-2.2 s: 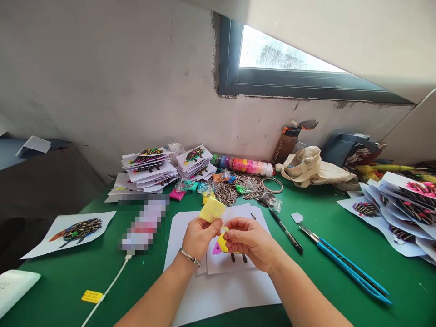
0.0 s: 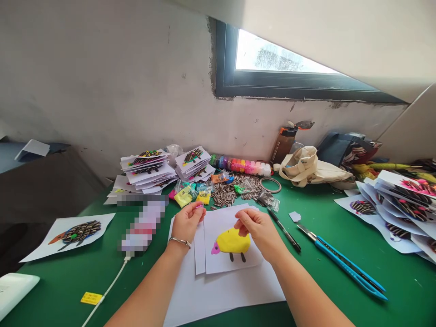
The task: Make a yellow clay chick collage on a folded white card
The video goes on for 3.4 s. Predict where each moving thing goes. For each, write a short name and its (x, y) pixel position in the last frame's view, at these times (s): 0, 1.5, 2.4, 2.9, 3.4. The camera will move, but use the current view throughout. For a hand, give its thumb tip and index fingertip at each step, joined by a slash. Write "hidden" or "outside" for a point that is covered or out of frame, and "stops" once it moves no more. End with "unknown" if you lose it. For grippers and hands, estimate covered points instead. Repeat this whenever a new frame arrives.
left hand: (205, 206)/(203, 203) (211, 214)/(212, 214) stops
right hand: (238, 212)/(236, 219) (235, 215)/(239, 230) (231, 223)/(231, 232) (228, 228)/(231, 238) (228, 227)/(230, 238)

